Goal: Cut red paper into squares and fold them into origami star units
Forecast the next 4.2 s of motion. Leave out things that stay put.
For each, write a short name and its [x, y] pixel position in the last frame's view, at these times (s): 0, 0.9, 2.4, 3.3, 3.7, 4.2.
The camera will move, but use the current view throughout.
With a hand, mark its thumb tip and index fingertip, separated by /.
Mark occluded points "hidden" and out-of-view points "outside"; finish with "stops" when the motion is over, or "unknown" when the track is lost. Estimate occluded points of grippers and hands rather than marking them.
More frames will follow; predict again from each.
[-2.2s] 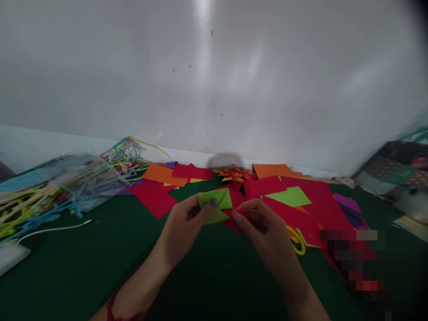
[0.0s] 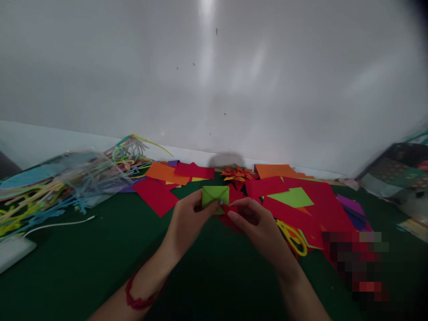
folded lime-green origami unit: [216, 197] [236, 195] [239, 199] [241, 200] [239, 199] [236, 199]
left hand: [220, 202]/[221, 199] [224, 207]/[226, 202] [231, 218]/[232, 220] [230, 216]/[229, 224] [227, 206]/[226, 222] [223, 203]/[224, 212]
right hand: [231, 215]/[232, 211] [237, 202]/[234, 200] [238, 204]/[238, 208] [233, 207]/[233, 202] [233, 205]/[232, 201] [231, 208]/[228, 199]

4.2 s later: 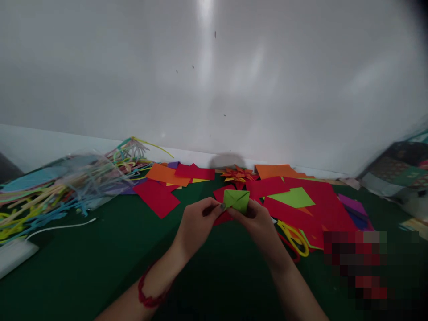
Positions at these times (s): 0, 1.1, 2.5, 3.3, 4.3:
folded lime-green origami unit: [236, 200] [247, 202] [240, 207] [242, 204] hidden
left hand: [224, 204]/[224, 213] [231, 217]/[230, 221] [228, 219]/[225, 225] [223, 209]/[225, 216] [218, 208]/[229, 203]
right hand: [231, 209]/[228, 200] [241, 201]/[237, 204] [230, 212]/[228, 212] [232, 210]/[230, 208] unknown

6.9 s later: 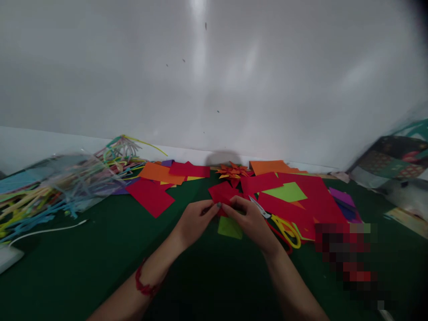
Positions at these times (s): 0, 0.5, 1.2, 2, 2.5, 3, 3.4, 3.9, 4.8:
folded lime-green origami unit: [230, 227] [230, 231] [239, 225] [254, 226] [261, 227] stops
red paper square: [222, 193] [222, 193] [222, 193] [222, 193] [223, 199] [211, 258] [215, 260] [211, 241] [225, 238]
left hand: [220, 204]/[216, 220] [219, 202]/[213, 218] [195, 191]/[201, 196] [219, 219]/[222, 203] [223, 230]/[226, 214] [206, 281]/[214, 257] [208, 272]/[213, 249] [206, 260]/[211, 247] [213, 234]/[217, 226]
right hand: [226, 205]/[228, 212] [224, 208]/[225, 214] [230, 208]/[234, 213] [240, 220]/[240, 206] [228, 226]/[229, 210] [238, 227]/[230, 221] [238, 256]/[219, 250] [221, 277]/[212, 251] [240, 219]/[234, 221]

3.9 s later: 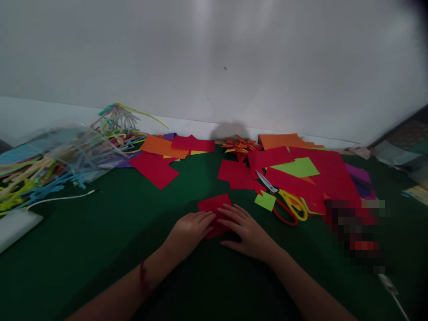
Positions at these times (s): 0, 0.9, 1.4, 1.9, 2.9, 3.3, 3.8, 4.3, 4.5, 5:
red paper square: [217, 214] [230, 203] [228, 206] [236, 199] [238, 199] [232, 199] [223, 202] [227, 201] [229, 200] [233, 201]
left hand: [211, 228]/[215, 217] [218, 206]/[221, 199] [220, 212]/[226, 208] [227, 210]/[225, 202] [228, 207]/[228, 214] [217, 198]/[216, 199] [219, 200]/[216, 193] [221, 203]/[216, 185] [219, 203]/[220, 189] [224, 212]/[227, 199]
right hand: [226, 243]/[217, 221] [246, 192]/[239, 194] [227, 216]/[225, 199] [236, 201]/[238, 194] unknown

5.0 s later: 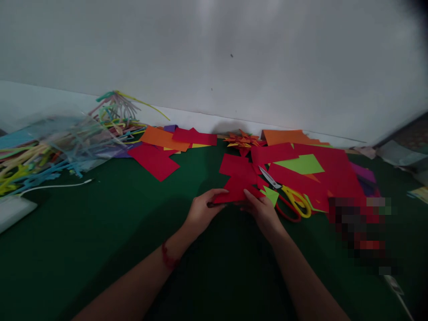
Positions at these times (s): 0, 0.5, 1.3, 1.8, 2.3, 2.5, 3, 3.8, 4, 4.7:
red paper square: [237, 192] [239, 195] [233, 197] [227, 206] [238, 193] [232, 205] [228, 204] stops
left hand: [226, 205]/[229, 192] [224, 199]/[229, 189] [225, 200]/[222, 184] [217, 194]/[219, 182] [219, 201]/[230, 190] [216, 204]/[236, 197] [226, 214]/[230, 198] [223, 209]/[226, 209] [224, 210]/[226, 207] [226, 207]/[225, 209]
right hand: [245, 191]/[240, 191] [239, 195]/[237, 195] [236, 195]/[232, 196] [231, 206]/[228, 192] [245, 192]/[246, 186] [240, 197]/[239, 189] [244, 195]/[239, 192] [236, 210]/[230, 205] [233, 209]/[232, 209] [234, 206]/[233, 207]

